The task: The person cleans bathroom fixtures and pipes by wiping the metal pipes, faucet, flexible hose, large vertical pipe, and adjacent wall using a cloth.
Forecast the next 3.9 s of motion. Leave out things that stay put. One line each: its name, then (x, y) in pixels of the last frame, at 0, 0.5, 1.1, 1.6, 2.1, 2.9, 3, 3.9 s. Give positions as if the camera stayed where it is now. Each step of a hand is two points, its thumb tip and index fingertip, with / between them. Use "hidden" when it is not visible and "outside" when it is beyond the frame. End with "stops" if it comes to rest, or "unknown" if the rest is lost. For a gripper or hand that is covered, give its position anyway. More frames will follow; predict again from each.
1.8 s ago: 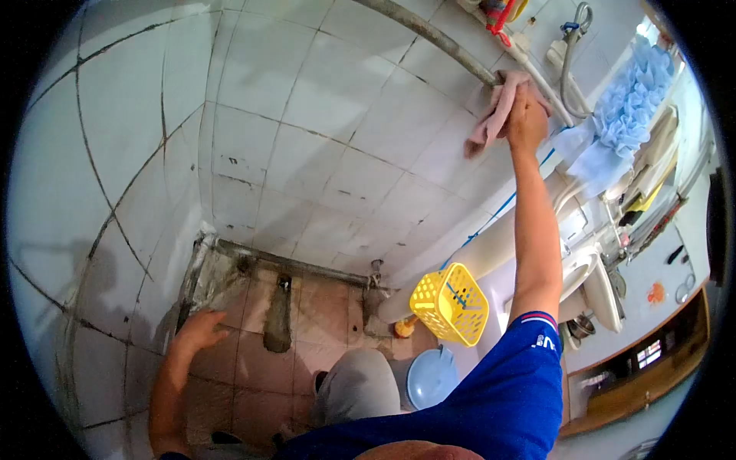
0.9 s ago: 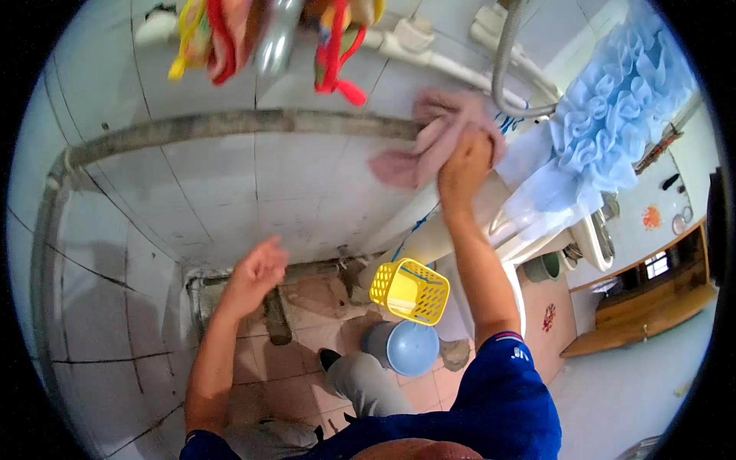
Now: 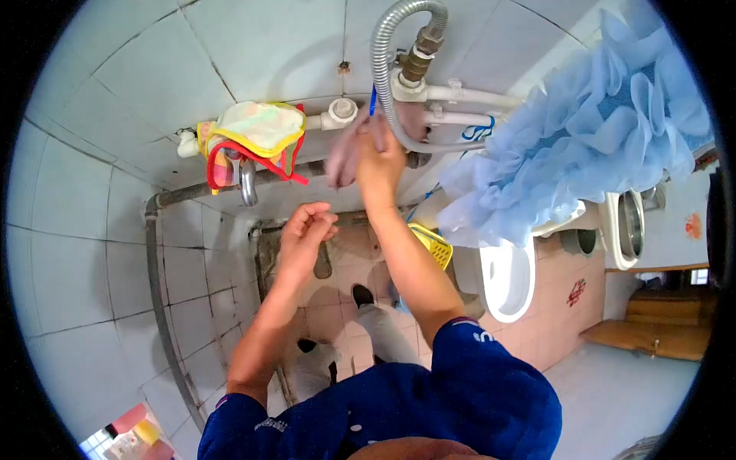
pink cleaning cloth: (359, 143) (377, 146) (382, 131) (441, 137) (459, 137) (454, 134) (454, 134) (473, 119)
flexible metal hose: (383, 92) (383, 92) (443, 118) (429, 134) (437, 127) (427, 119) (421, 118) (464, 105)
left hand: (325, 216)/(327, 208) (339, 209)/(335, 194) (483, 214)/(488, 203) (455, 218)/(466, 205) (469, 214)/(477, 202) (445, 205)/(465, 201) (438, 206)/(459, 202) (486, 190)/(504, 192)
right hand: (380, 131)/(390, 120) (387, 131)/(400, 113) (382, 147)/(380, 131) (451, 136)/(458, 116) (472, 136)/(479, 120) (487, 118)/(511, 122) (492, 116)/(515, 120) (491, 105)/(517, 90)

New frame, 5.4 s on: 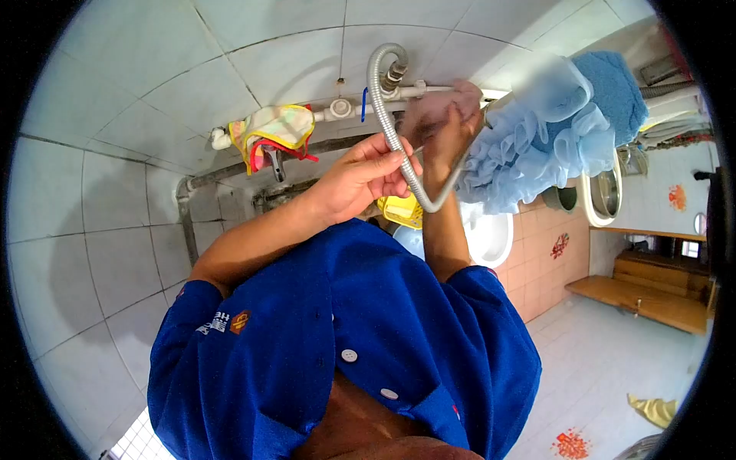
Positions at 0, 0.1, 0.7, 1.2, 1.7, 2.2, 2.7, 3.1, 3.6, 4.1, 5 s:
pink cleaning cloth: (439, 107) (437, 96) (437, 106) (431, 92) (436, 98) (446, 95) (430, 88) (418, 89) (434, 110) (446, 106) (419, 110)
flexible metal hose: (390, 133) (390, 131) (398, 132) (395, 133) (393, 134) (389, 133) (392, 128) (386, 123) (383, 123) (379, 122) (375, 111)
left hand: (394, 153)/(410, 153) (393, 153)/(410, 152) (402, 150)/(417, 148) (395, 153)/(412, 151) (394, 150)/(411, 148) (391, 145)/(407, 145) (393, 143)/(409, 140) (389, 142)/(404, 140) (387, 141)/(402, 139) (385, 142)/(399, 137) (385, 135)/(398, 133)
right hand: (445, 106)/(457, 87) (421, 104)/(443, 86) (454, 99)/(477, 82) (433, 103)/(445, 83) (438, 104)/(437, 85) (460, 89)/(484, 80) (418, 108)/(428, 90) (403, 112)/(405, 100) (432, 115)/(432, 108) (448, 99)/(464, 97) (386, 125)/(393, 115)

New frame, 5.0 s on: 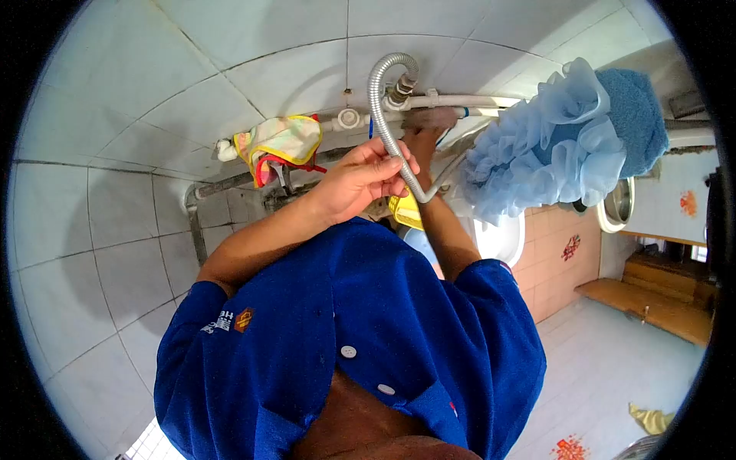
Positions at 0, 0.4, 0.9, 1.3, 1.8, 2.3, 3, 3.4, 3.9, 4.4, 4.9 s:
pink cleaning cloth: (430, 118) (417, 120) (419, 121) (413, 122) (402, 125) (437, 122) (399, 128) (372, 131) (364, 132) (363, 126) (410, 138)
flexible metal hose: (383, 131) (384, 131) (381, 137) (381, 141) (381, 142) (382, 142) (381, 147) (379, 147) (376, 145) (409, 134) (409, 134)
left hand: (393, 158)/(407, 155) (394, 159)/(408, 155) (385, 163)/(401, 158) (382, 163)/(398, 158) (381, 162)/(396, 160) (384, 164)/(399, 159) (382, 169)/(398, 165) (378, 171)/(393, 166) (379, 168)/(389, 165) (380, 177)/(385, 158) (393, 184)/(399, 164)
right hand: (396, 134)/(404, 123) (387, 137)/(392, 128) (394, 136)/(393, 126) (372, 149)/(371, 140) (372, 147)/(372, 138) (404, 138)/(409, 131) (372, 158)/(374, 151) (372, 152)/(373, 145) (365, 156)/(364, 151) (362, 146)/(367, 136) (380, 154)/(389, 144)

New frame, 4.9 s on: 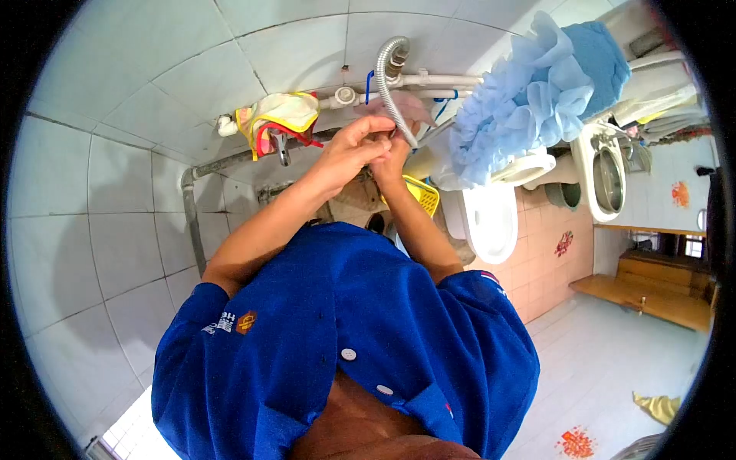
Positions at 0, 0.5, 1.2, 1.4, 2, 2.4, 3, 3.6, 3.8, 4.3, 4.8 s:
pink cleaning cloth: (403, 110) (388, 93) (386, 97) (390, 97) (392, 116) (388, 109) (382, 104) (380, 108) (380, 113) (386, 113) (381, 119)
left hand: (389, 143)/(393, 128) (400, 151)/(406, 131) (376, 139)/(379, 125) (371, 126)/(370, 113) (390, 99)/(383, 77) (387, 107)/(382, 86) (375, 80)/(371, 67) (377, 76)/(377, 80) (376, 75)/(373, 76) (380, 81)/(381, 84) (374, 78)/(373, 79)
right hand: (375, 125)/(383, 117) (387, 79)/(405, 69) (402, 66)/(403, 62) (403, 69)/(403, 68) (404, 69)/(408, 68) (392, 80)/(405, 75) (394, 92)/(407, 88) (390, 99)/(400, 87) (388, 96)/(402, 79) (393, 86)/(398, 72) (389, 85)/(396, 71)

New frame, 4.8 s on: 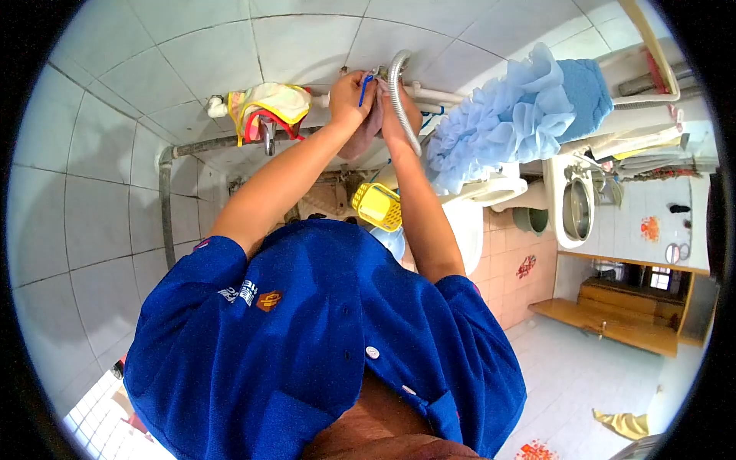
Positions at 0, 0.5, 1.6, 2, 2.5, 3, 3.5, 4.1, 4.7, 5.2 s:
pink cleaning cloth: (369, 123) (371, 121) (379, 112) (360, 124) (332, 110) (329, 115) (335, 107) (337, 102) (338, 102) (345, 104)
left hand: (369, 83)/(368, 84) (370, 83)/(370, 85) (378, 111)/(373, 91) (352, 111)/(348, 97) (337, 130)/(328, 108) (333, 134)/(325, 111) (331, 125)/(326, 102) (335, 106)/(330, 93) (334, 110)/(332, 97) (334, 110)/(340, 90)
right hand: (384, 92)/(392, 80) (382, 100)/(390, 88) (388, 92)/(400, 78) (371, 108)/(376, 97) (340, 107)/(337, 92) (340, 118)/(341, 105) (343, 103)/(348, 101) (348, 112)/(347, 105) (345, 112)/(351, 99) (350, 121)/(350, 112)

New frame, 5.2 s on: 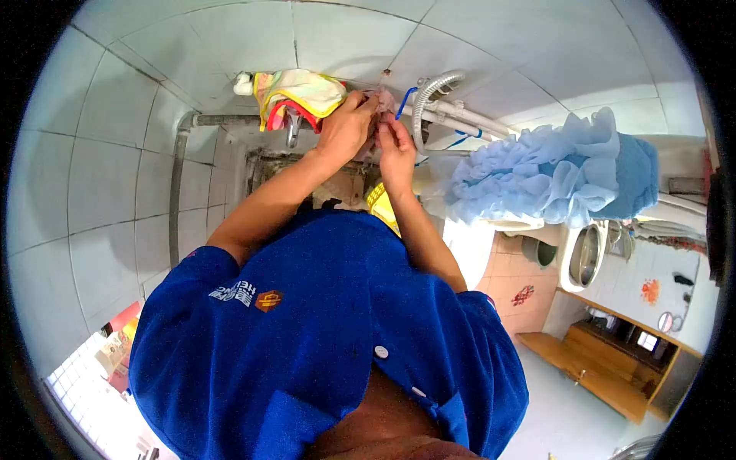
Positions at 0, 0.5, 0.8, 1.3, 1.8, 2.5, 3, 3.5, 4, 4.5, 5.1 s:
pink cleaning cloth: (381, 108) (379, 113) (372, 128) (357, 119) (367, 125) (370, 144) (381, 143) (342, 103) (298, 89) (267, 93) (248, 102)
colorful cloths with red and yellow trim: (298, 94) (298, 94) (298, 94) (298, 94) (298, 94) (305, 94) (260, 87) (230, 136) (215, 131) (195, 146) (192, 151)
left hand: (368, 113)/(379, 93) (367, 121)/(373, 106) (365, 134)/(363, 126) (361, 126)/(363, 119) (365, 137)/(364, 134) (274, 113)/(299, 86) (236, 91)/(237, 75) (218, 144)/(224, 131) (197, 133)/(207, 119) (178, 152)/(183, 135) (173, 160)/(178, 142)
right hand: (383, 127)/(385, 117) (377, 134)/(376, 123) (379, 133)/(383, 114) (368, 101)/(374, 82) (380, 131)/(388, 124) (401, 149)/(387, 129) (395, 146)/(395, 126) (332, 119)/(329, 92) (305, 83)/(306, 72) (270, 81)/(264, 73) (266, 91)/(248, 84)

